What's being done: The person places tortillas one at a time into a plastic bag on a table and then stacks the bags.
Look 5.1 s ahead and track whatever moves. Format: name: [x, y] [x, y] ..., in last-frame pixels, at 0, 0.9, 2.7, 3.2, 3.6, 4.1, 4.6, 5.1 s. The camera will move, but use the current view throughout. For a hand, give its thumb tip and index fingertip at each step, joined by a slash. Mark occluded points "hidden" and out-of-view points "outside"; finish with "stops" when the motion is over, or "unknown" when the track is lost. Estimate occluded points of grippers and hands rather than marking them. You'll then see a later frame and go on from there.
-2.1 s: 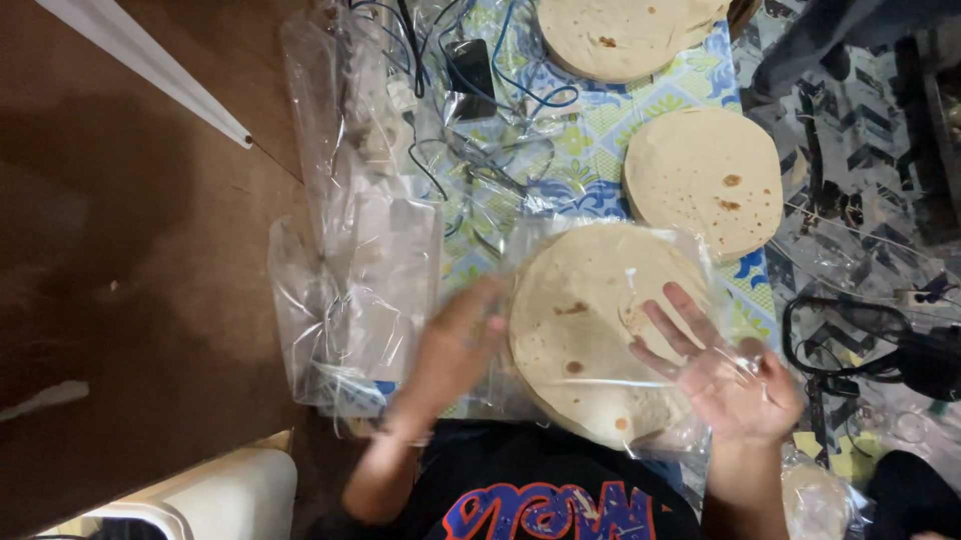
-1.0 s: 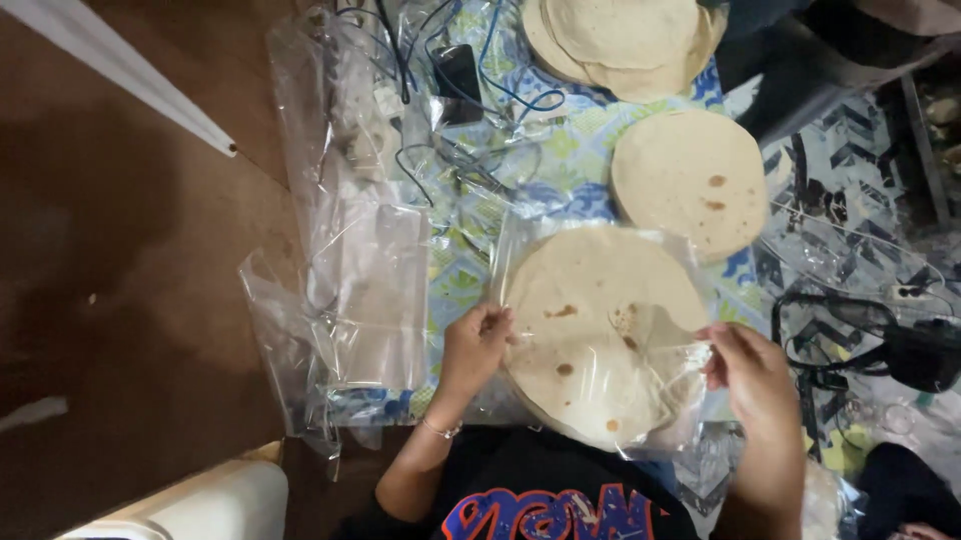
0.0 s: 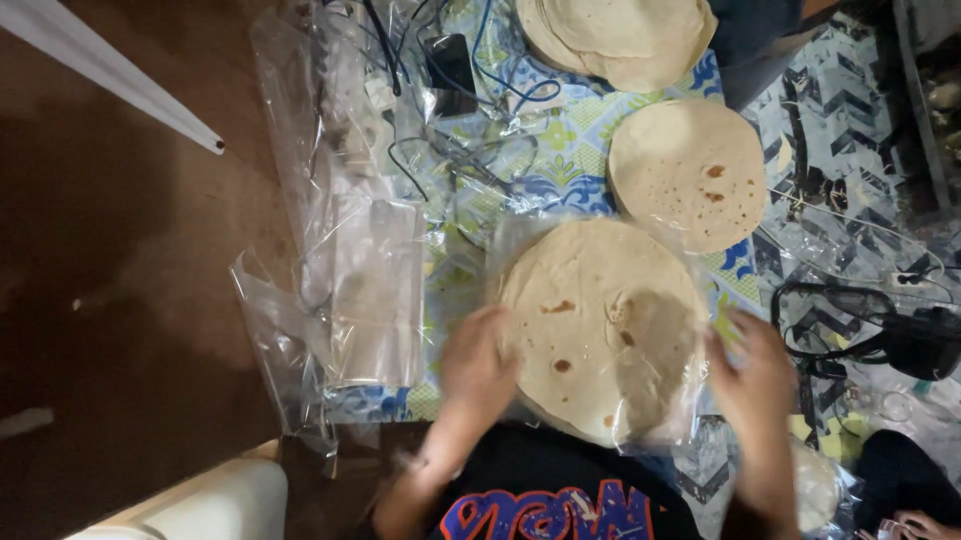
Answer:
tortilla with brown spots: [688, 174] [686, 176] hidden [767, 426] [709, 249] [611, 337] [697, 245] [608, 325]
left hand: [518, 349]/[503, 310] [464, 351]/[463, 344] [453, 330]/[457, 321] [613, 402]/[630, 384] [557, 291]/[589, 272] [540, 379]/[552, 366] [563, 248]/[580, 232] [522, 345]/[525, 328]
right hand: [708, 333]/[732, 310] [617, 210]/[626, 163] unknown

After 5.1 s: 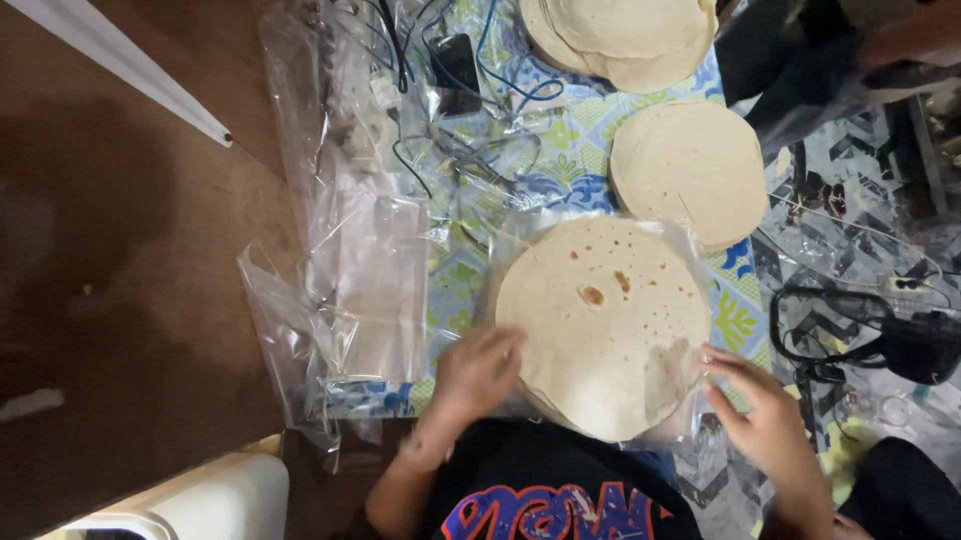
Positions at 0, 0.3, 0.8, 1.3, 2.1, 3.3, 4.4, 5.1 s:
clear plastic sheet: [294, 342] [294, 342] [294, 342] [309, 341] [517, 348] [598, 332] stops
left hand: [519, 349]/[522, 332] [528, 252]/[533, 244] [436, 193]/[452, 165] [379, 321]/[362, 315] [486, 447]/[459, 454] [516, 327]/[498, 302] [489, 366]/[486, 361] [547, 336]/[545, 311]
right hand: [703, 387]/[699, 361] [632, 377]/[631, 332] [631, 375]/[631, 336] [637, 374]/[638, 332] [570, 396]/[521, 343] [691, 311]/[689, 310] [710, 382]/[703, 381] [681, 336]/[698, 316]

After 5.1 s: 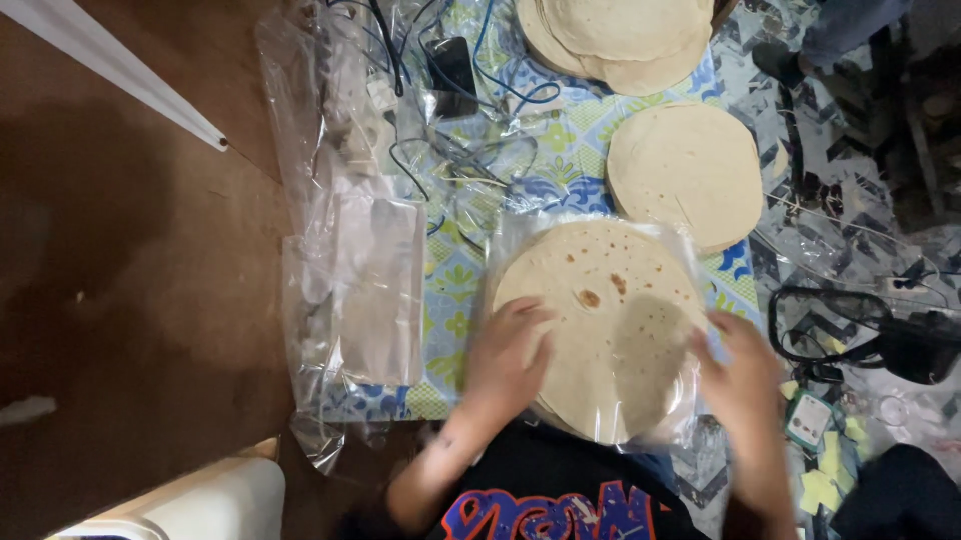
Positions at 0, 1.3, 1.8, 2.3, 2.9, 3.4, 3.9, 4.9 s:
plain pale tortilla: [685, 177] [676, 173] [674, 172] [685, 179] [681, 166] [686, 164] [679, 163] [668, 253]
left hand: [549, 337]/[547, 312] [458, 315]/[460, 304] [460, 305]/[460, 305] [468, 322]/[466, 312] [461, 319]/[459, 304] [463, 308]/[463, 297] [457, 303]/[460, 295] [517, 313]/[522, 295]
right hand: [683, 337]/[700, 317] [619, 172]/[621, 170] [641, 163]/[626, 158] [663, 130]/[663, 121] [669, 105]/[668, 102] [675, 114]/[678, 99] [699, 221]/[698, 207] unknown

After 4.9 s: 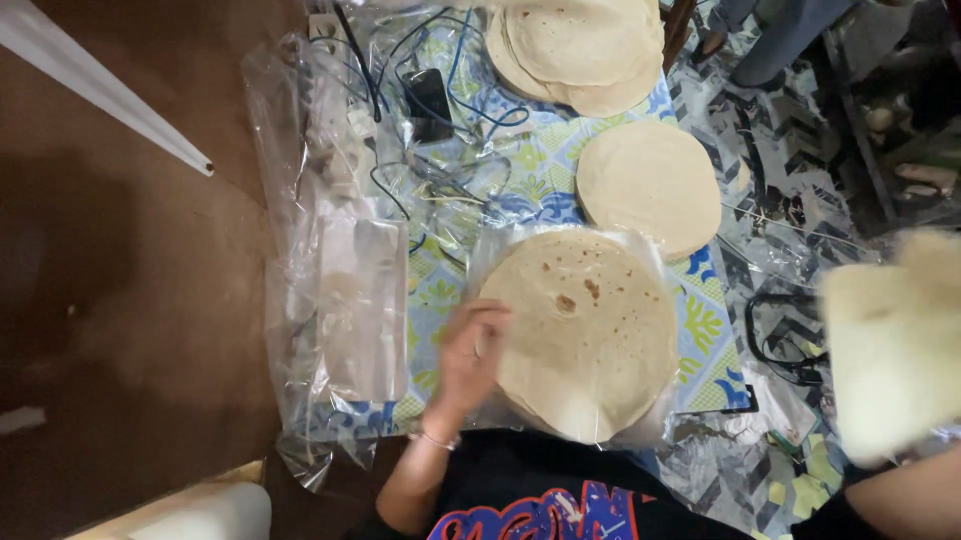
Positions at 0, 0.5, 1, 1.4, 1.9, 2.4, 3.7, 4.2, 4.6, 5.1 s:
plain pale tortilla: [644, 271] [640, 344] [611, 316] [585, 332] [601, 333] [579, 338] stops
clear plastic sheet: hidden hidden hidden hidden hidden [363, 322] [512, 332] [564, 309] [650, 299] [625, 405]
clear plastic sheet: hidden hidden hidden hidden hidden hidden [477, 337] [479, 311] [339, 309] [301, 305]
left hand: [503, 336]/[507, 318] [541, 343]/[542, 323] [513, 331]/[499, 303] [512, 361]/[478, 312] [516, 371]/[512, 333] [396, 359]/[362, 339] [555, 355]/[541, 320] [377, 307]/[384, 296] [273, 328]/[257, 320] [519, 359]/[479, 286]

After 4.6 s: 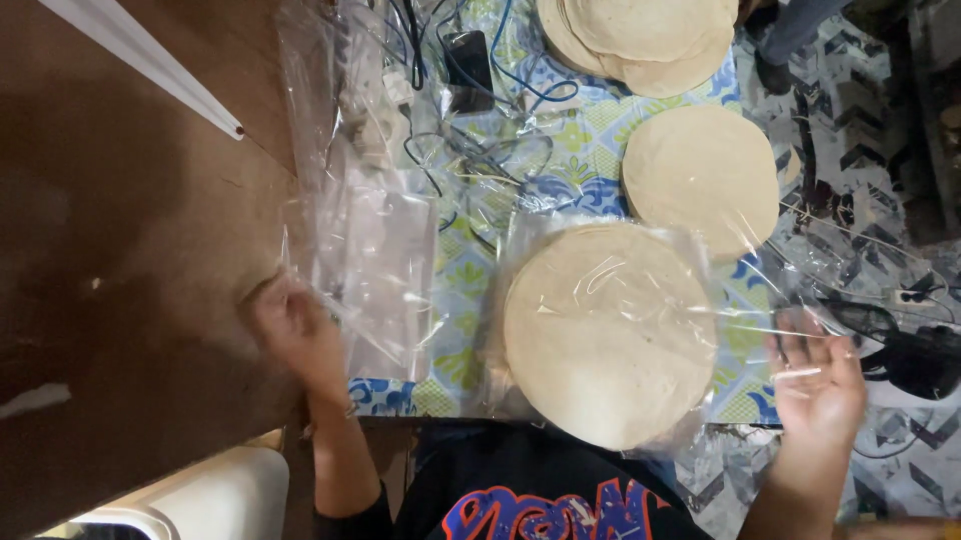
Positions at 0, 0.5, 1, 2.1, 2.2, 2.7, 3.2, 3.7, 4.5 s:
clear plastic sheet: [683, 300] [654, 416] [610, 324] [602, 338] stops
clear plastic sheet: [360, 278] [322, 266] stops
plain pale tortilla: [701, 180] [701, 180] [701, 180] [701, 180] [701, 180] [701, 180] [701, 180] [688, 180] [682, 173]
left hand: [294, 293]/[278, 283] [545, 355]/[511, 275] [534, 310]/[521, 305] [513, 411]/[484, 352] [504, 382]/[469, 330] [558, 323]/[520, 276] [472, 304]/[468, 284] stops
right hand: [842, 346]/[835, 358] [833, 477]/[798, 486] [716, 245]/[715, 258] [705, 416]/[733, 376] [725, 395]/[756, 364] [679, 302]/[692, 282] [652, 197]/[662, 170] [638, 169]/[652, 167] [652, 178]/[646, 179]

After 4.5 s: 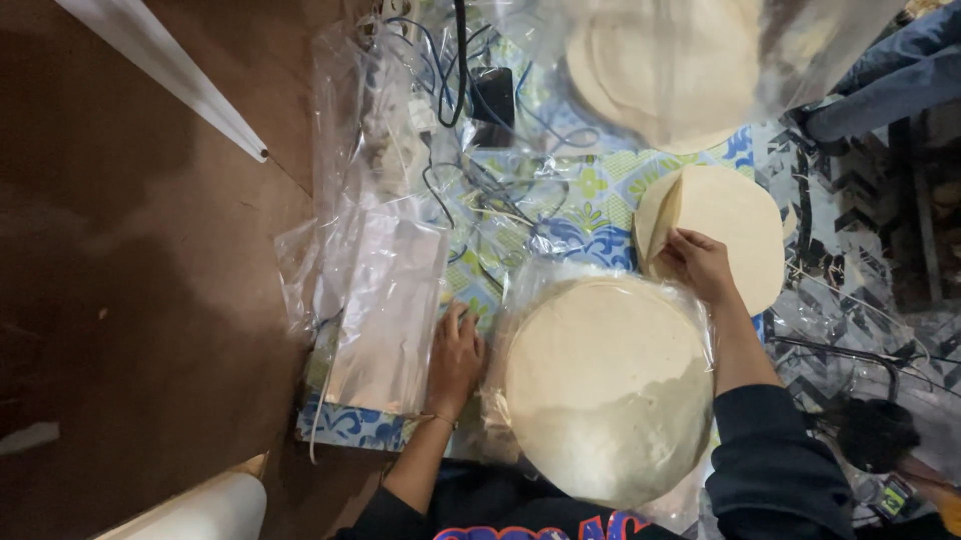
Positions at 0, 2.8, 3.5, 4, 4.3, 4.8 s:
plain pale tortilla: [712, 240] [776, 371] [627, 414] [624, 398] [625, 404] [629, 407]
left hand: [476, 333]/[472, 314] [674, 310]/[677, 277] [536, 470]/[557, 457] [518, 456]/[529, 454] [547, 382]/[527, 340] [551, 376]/[558, 365]
right hand: [675, 232]/[669, 232] outside [669, 522]/[665, 466] [671, 485]/[667, 459] [689, 426]/[716, 404] [707, 407]/[726, 398]

